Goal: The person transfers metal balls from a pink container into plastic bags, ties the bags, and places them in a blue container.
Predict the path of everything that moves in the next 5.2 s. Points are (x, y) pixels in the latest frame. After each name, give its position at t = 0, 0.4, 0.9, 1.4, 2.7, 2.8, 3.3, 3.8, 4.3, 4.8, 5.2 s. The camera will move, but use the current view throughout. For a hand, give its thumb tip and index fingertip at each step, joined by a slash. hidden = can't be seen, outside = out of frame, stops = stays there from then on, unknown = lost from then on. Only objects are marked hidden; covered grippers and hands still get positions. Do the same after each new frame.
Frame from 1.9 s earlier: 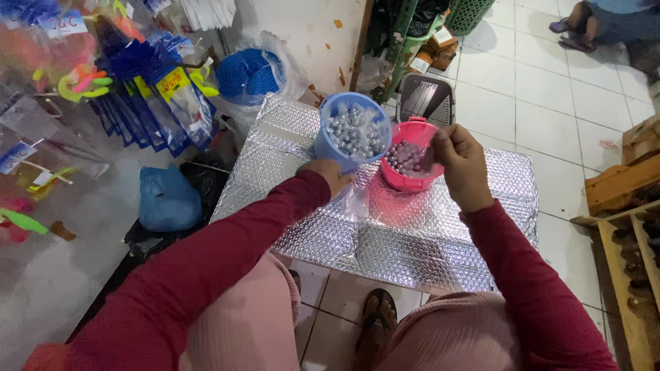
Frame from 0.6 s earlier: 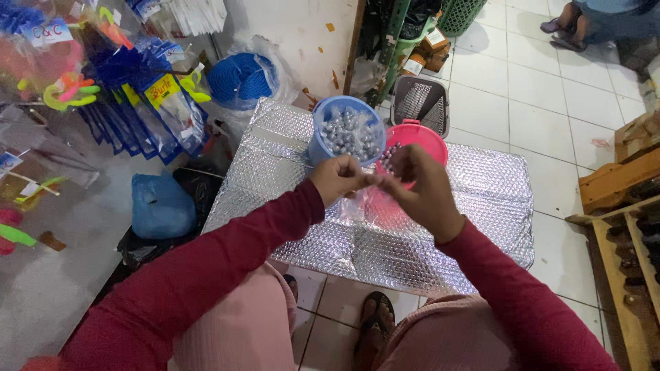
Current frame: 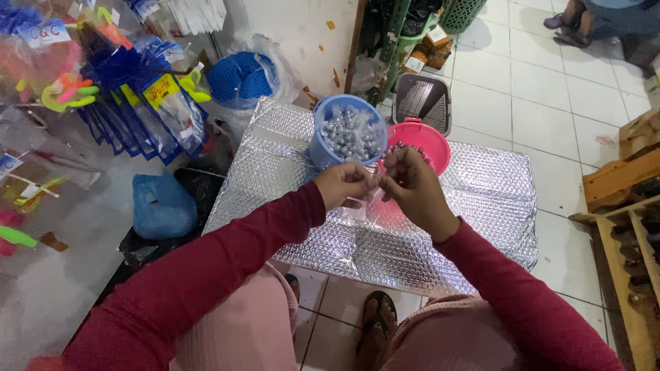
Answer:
small clear plastic bag: (373, 189) (365, 186) (363, 180) (361, 181) (361, 190) (361, 189) stops
left hand: (374, 186)/(371, 181) (363, 161)/(362, 164) (360, 169)/(360, 166) stops
right hand: (379, 177)/(388, 164) (381, 181)/(373, 179) (391, 160)/(380, 153) (407, 167)/(412, 162) (369, 186)/(366, 172) (370, 185)/(367, 170) (396, 152)/(401, 154) (400, 166)/(404, 165) (409, 163)/(409, 164) (404, 167)/(408, 168) (401, 167)/(405, 163)

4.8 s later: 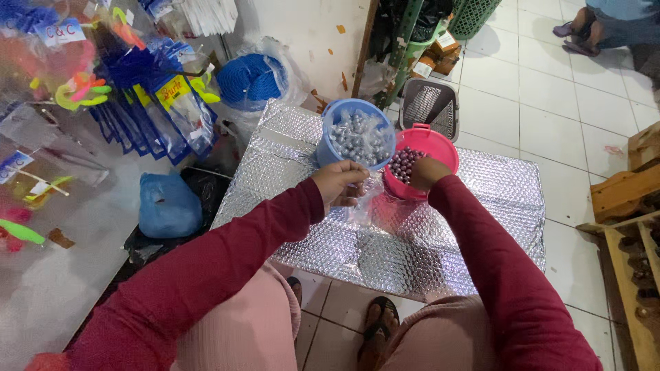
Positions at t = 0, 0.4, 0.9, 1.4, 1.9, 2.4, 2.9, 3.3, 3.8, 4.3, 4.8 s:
small metal ball: hidden hidden hidden hidden hidden hidden hidden (390, 160) (369, 186) hidden hidden
right hand: (411, 174)/(414, 175) (407, 174)/(412, 170) (410, 174)/(415, 172) (398, 166)/(397, 159) (387, 176)/(386, 167) (414, 180)/(419, 175) (415, 182)/(413, 179) (393, 168)/(390, 161) (368, 192)/(375, 179) (411, 159)/(415, 161) (415, 175)/(419, 175)

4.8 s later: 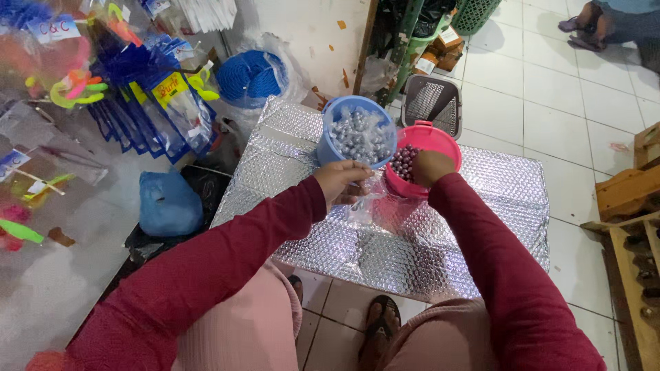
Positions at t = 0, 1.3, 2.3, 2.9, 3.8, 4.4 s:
left hand: (371, 175)/(370, 172) (371, 172)/(370, 170) (369, 175)/(370, 173) (371, 174)/(371, 172) (373, 177)/(372, 175) (374, 178)/(382, 148)
right hand: (417, 172)/(421, 172) (400, 162)/(399, 155) (416, 173)/(424, 166) (412, 164)/(421, 158) (380, 219)/(378, 208) (384, 190)/(384, 188)

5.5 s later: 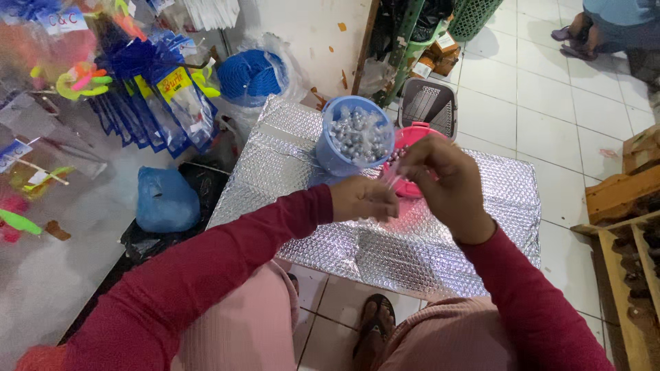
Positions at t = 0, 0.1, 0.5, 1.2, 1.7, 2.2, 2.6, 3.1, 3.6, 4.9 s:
small clear plastic bag: (386, 187) (392, 178) (367, 203) (372, 203) (378, 187) (389, 194) (373, 199) (374, 187) (384, 185) (377, 190)
left hand: (395, 211)/(398, 211) (388, 196)/(395, 204) (383, 194)/(379, 206) (372, 197)/(365, 214) (371, 171)/(367, 175) (388, 182)/(392, 179) (378, 189)/(381, 179) (377, 170)/(379, 166) (383, 178)/(386, 174) (383, 171)/(389, 179)
right hand: (398, 166)/(403, 165) (421, 151)/(426, 153) (383, 186)/(355, 166) (376, 204)/(365, 203) (391, 192)/(379, 199) (395, 187)/(390, 178) (385, 190)/(386, 186) (375, 184)/(392, 179) (384, 182)/(395, 188) (385, 184)/(384, 172)

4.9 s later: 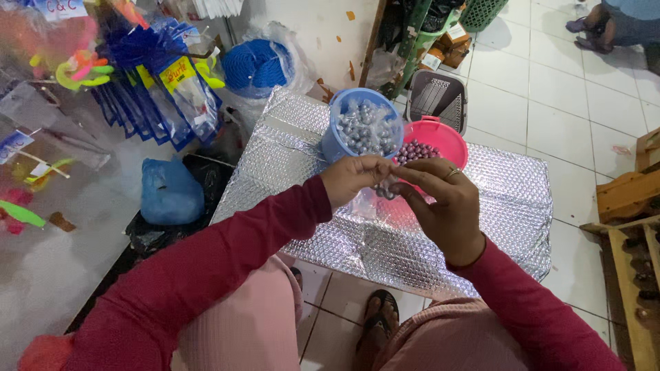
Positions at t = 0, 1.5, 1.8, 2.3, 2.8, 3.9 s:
small clear plastic bag: (386, 188) (352, 121) (356, 119) hidden hidden hidden
small clear plastic bag: hidden hidden hidden (364, 204) (367, 193) (414, 160)
left hand: (392, 168)/(398, 176) (366, 168)/(367, 158) (368, 167)/(366, 161) (369, 173)/(368, 166) (374, 222)/(382, 173) (366, 140)/(361, 139)
right hand: (394, 182)/(394, 170) (360, 115)/(348, 108) (407, 116)/(397, 114) (378, 236)/(377, 223) (376, 211)/(378, 207) (422, 168)/(423, 167)

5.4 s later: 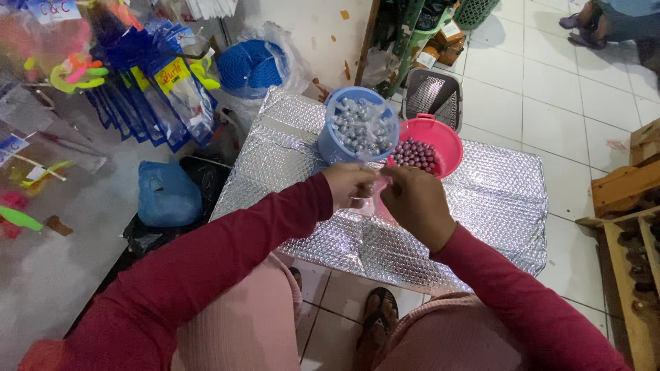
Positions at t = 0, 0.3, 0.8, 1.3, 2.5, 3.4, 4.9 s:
small metal ball: hidden hidden hidden hidden (403, 160) (351, 211) hidden
left hand: (379, 178)/(376, 177) (372, 173)/(370, 172) (366, 168)/(365, 167) (365, 173)/(366, 169) stops
right hand: (388, 190)/(378, 175) (405, 157)/(400, 150) (400, 159)/(407, 154) (407, 168)/(410, 170) (405, 166)/(398, 151) (389, 163)/(390, 162) (405, 162)/(405, 153)

